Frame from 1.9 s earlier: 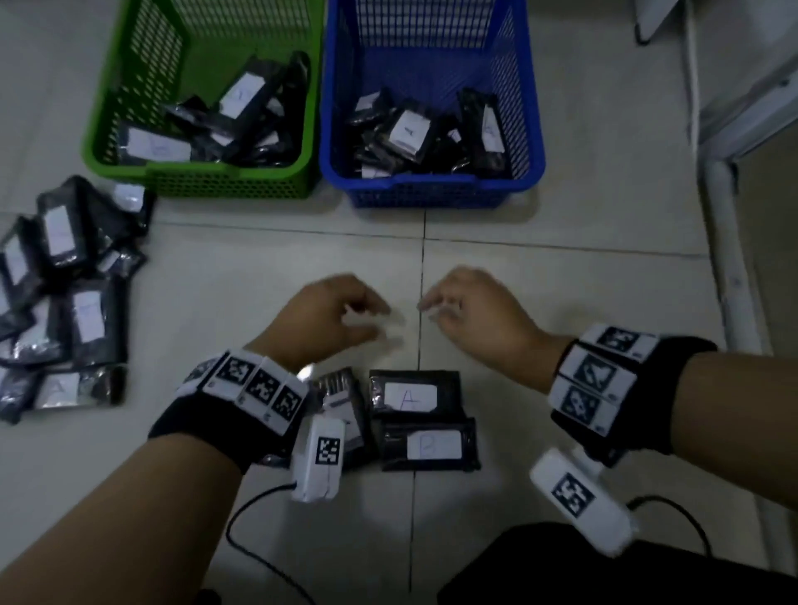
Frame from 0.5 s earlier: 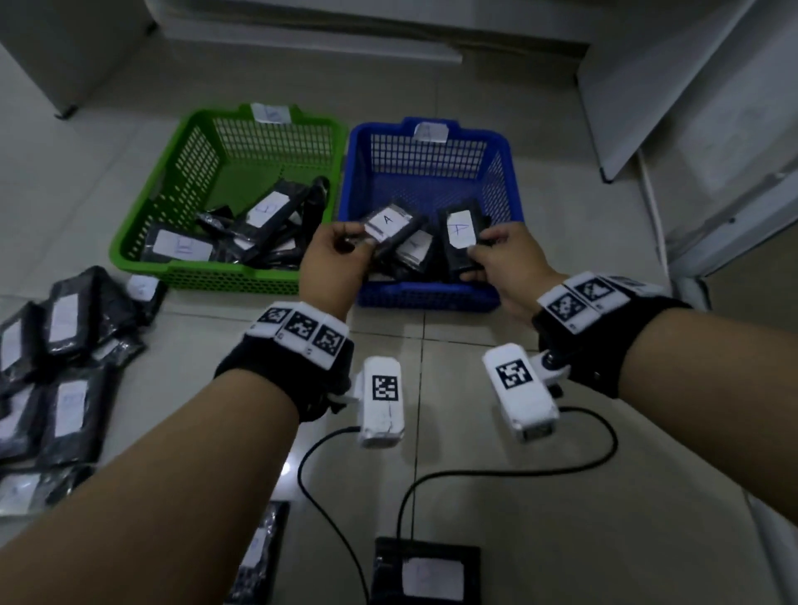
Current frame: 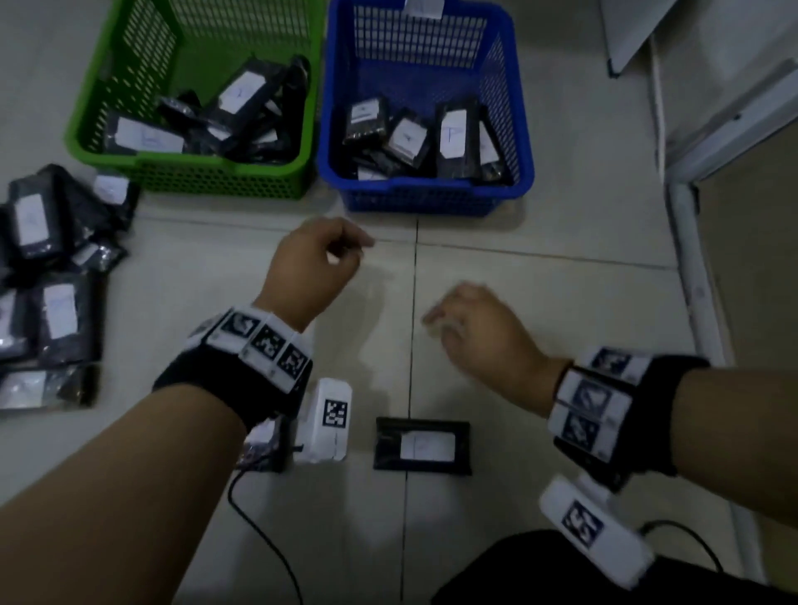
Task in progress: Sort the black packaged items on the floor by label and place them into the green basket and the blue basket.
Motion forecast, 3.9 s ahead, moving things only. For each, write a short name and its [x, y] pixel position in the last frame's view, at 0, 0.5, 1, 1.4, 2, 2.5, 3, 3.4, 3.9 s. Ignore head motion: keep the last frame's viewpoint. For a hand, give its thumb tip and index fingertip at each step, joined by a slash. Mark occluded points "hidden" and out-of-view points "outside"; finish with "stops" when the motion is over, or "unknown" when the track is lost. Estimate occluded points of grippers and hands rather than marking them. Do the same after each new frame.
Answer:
black packet labeled B: [423, 445] [390, 438] [318, 320] [303, 154] [249, 95] [236, 69] [236, 69] [236, 69] hidden
small shiny packet labeled B: [264, 443] [264, 443] [262, 406] [221, 204] [165, 112] [163, 129] stops
long black packet labeled A: hidden hidden hidden [208, 414] [208, 414] [208, 414] [169, 362] [147, 279] [164, 109]
black packet labeled B: [66, 316] [66, 316] [66, 316] [66, 316] hidden hidden [67, 309] [94, 299] [23, 118]
left hand: [353, 259]/[365, 253] [259, 391]/[264, 369] [267, 411]/[268, 365] [211, 187]/[184, 168] [158, 120]/[143, 112] [79, 303]/[92, 291] [73, 329]/[34, 280] [90, 318]/[72, 292] outside/[16, 114]
right hand: [445, 340]/[423, 337] [396, 445]/[402, 424] [310, 327]/[324, 312] [294, 144]/[295, 138] [254, 106]/[266, 91] [185, 360]/[185, 327] [151, 341]/[163, 318] [137, 253]/[152, 238] [204, 95]/[183, 72]

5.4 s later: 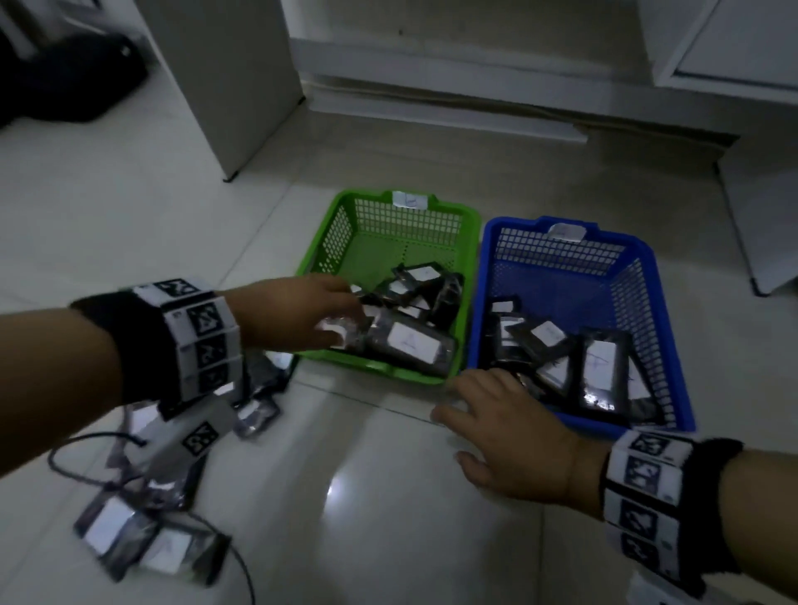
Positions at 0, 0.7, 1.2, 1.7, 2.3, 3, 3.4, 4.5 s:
small black packet labeled A: [507, 334] [509, 335] [490, 306] hidden hidden hidden hidden hidden
long black packet labeled A: [411, 342] [414, 342] [416, 342] [399, 346] [445, 368] [519, 338] stops
black packet labeled B: [178, 401] [178, 401] [178, 401] [178, 401] [178, 401] [178, 401] [178, 401] [197, 380]
black packet labeled A: [222, 376] [222, 376] [222, 376] [222, 376] [222, 376] [222, 376] [222, 376] [234, 356]
left hand: [339, 341]/[358, 323] [446, 340]/[461, 334] [400, 352]/[402, 305] [374, 358]/[378, 312] [413, 334]/[421, 325] [326, 344]/[337, 332] [161, 393]/[169, 358] [192, 346]/[195, 348]
right hand: [456, 458]/[439, 416] [524, 349]/[523, 318] [484, 330]/[477, 304] [412, 343]/[404, 329] [450, 387]/[458, 354] [433, 389]/[429, 347] [252, 417]/[244, 382] [245, 373]/[251, 367]

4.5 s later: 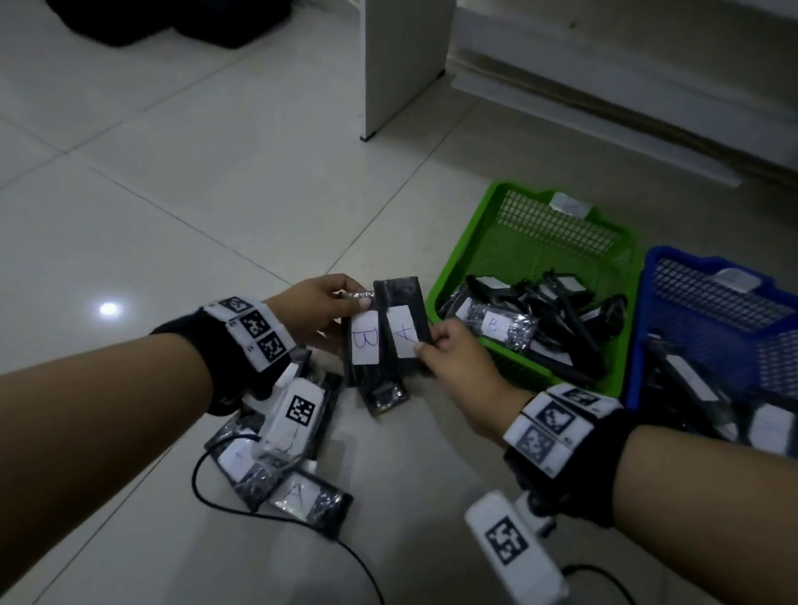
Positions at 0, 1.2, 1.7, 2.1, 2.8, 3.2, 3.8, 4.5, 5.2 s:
black packet labeled B: [363, 339] [554, 331] [551, 317] stops
black packet labeled A: [404, 324] [678, 375] [665, 383] [660, 392] stops
large black packet labeled A: [411, 347] [411, 347] [411, 347] [411, 347] [365, 342] [350, 320] [476, 248] [709, 302] [705, 307]
wide black packet labeled B: [387, 395] [387, 395] [387, 395] [387, 395] [387, 395] [380, 375] [547, 314] [548, 324] [549, 333]
left hand: [370, 305]/[367, 306] [558, 351]/[552, 318] [551, 349]/[553, 313] [409, 319]/[420, 305] [350, 325]/[337, 320] [326, 294]/[325, 299] [429, 222]/[435, 203] [643, 283]/[642, 251] [650, 342]/[656, 306]
right hand: [415, 345]/[424, 341] [685, 392]/[712, 396] [658, 382]/[696, 419] [514, 424]/[497, 413] [403, 372]/[418, 358] [386, 391]/[404, 376] [571, 322]/[579, 300] [726, 314]/[709, 317] [730, 324]/[731, 313]

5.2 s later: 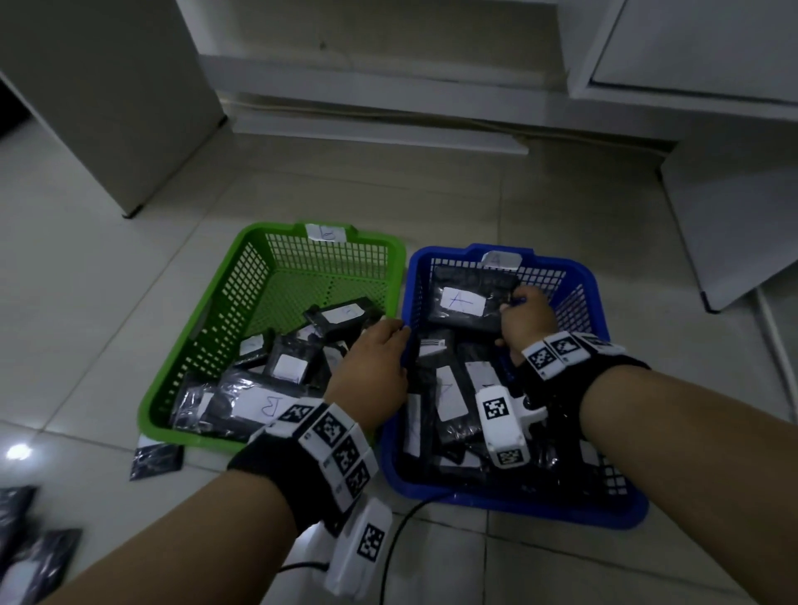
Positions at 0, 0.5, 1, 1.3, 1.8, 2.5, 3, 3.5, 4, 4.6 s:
large black packet labeled A: [470, 299] [459, 315] stops
small black packet labeled A: [157, 457] [157, 457] [157, 457] [157, 457] [157, 457] [116, 495] [251, 360] [511, 370] hidden hidden
black packet with pink A: outside outside outside outside [9, 600] [18, 553] [131, 408] [440, 386] [465, 404] [470, 400]
left hand: [403, 364]/[407, 320] [404, 365]/[410, 318] [304, 380]/[335, 342] [43, 453]/[88, 401] outside/[68, 505] [27, 498]/[36, 486] [105, 369]/[92, 350] [417, 394]/[415, 361] [417, 411]/[442, 362] outside/[11, 501]
right hand: [507, 306]/[509, 293] [490, 325]/[486, 320] [388, 343]/[395, 313] [180, 495]/[164, 427] [125, 504]/[109, 463] [130, 507]/[114, 457] [244, 365]/[247, 325] [514, 372]/[531, 362] [507, 396]/[513, 371] outside/[51, 548]

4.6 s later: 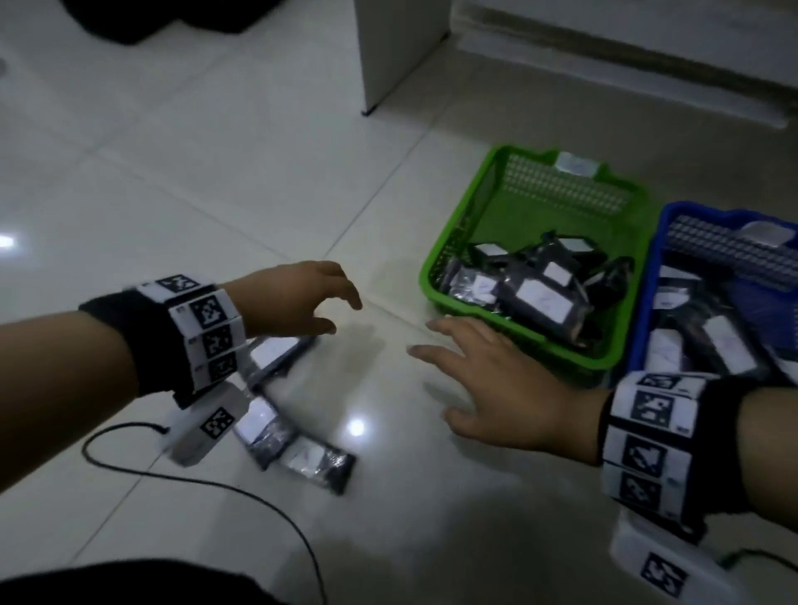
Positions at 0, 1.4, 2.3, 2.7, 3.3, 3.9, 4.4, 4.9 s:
shiny black packet labeled A: [315, 462] [542, 224] [755, 276] [707, 302] [678, 301] hidden hidden hidden
glossy black packet with white label: [262, 428] [262, 428] [262, 428] [262, 428] [262, 428] [269, 405] [394, 302] [623, 251]
black packet with white label: [277, 353] [457, 193] [595, 260] [591, 272] [552, 271] [552, 271] hidden hidden
slim black packet labeled B: hidden [282, 339] [282, 339] [282, 339] [282, 339] [284, 339] [353, 246] [561, 190]
left hand: [335, 329]/[362, 308] [434, 210]/[438, 204] [615, 275]/[594, 250] [607, 306]/[599, 274] [322, 307]/[337, 284] [286, 360]/[272, 315] [347, 249]/[348, 242] [546, 189]/[547, 169]
right hand: [443, 417]/[412, 345] [553, 251]/[537, 240] [726, 293]/[742, 280] [689, 323]/[690, 309] [425, 399]/[391, 347] [302, 408]/[306, 384] [425, 288]/[422, 273] [661, 249]/[660, 230]

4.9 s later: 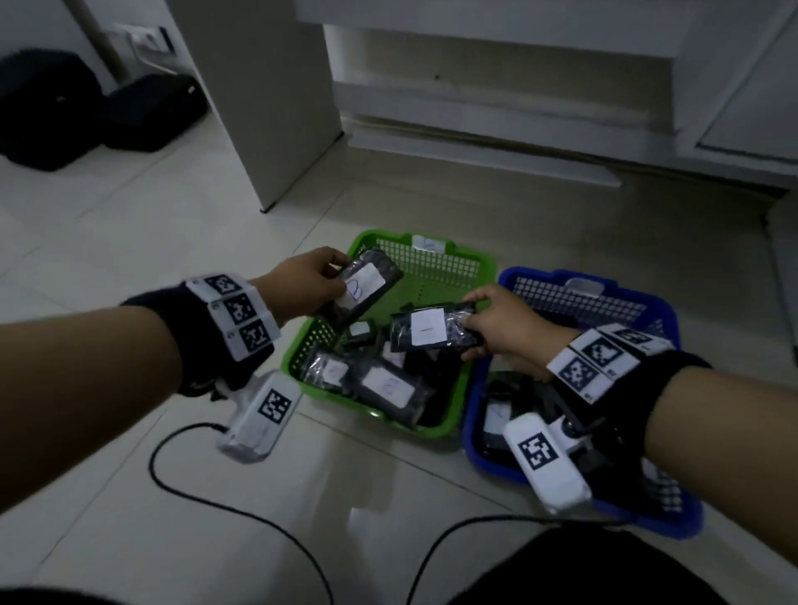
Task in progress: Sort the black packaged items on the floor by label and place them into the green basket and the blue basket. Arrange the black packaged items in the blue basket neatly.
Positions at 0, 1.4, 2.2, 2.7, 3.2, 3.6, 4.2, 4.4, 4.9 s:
small black packet labeled A: hidden [603, 387] [603, 387] [603, 387] [607, 360] [609, 337] [596, 324] [604, 311] [556, 321]
glossy black packet with white label: [434, 327] [513, 369] stops
left hand: [346, 288]/[353, 268] [501, 299]/[502, 304] [536, 334]/[539, 339] [549, 339]/[539, 339] [552, 341]/[539, 333] [548, 338]/[529, 342] [534, 331]/[517, 340] [534, 329]/[515, 337] [528, 322]/[528, 323]
right hand: [465, 321]/[463, 305] [583, 343]/[577, 340] [571, 347]/[583, 358] [609, 351]/[607, 338] [587, 379]/[602, 358] [609, 344]/[619, 331] [586, 340]/[600, 328] [589, 328]/[588, 322] [576, 347]/[573, 341]

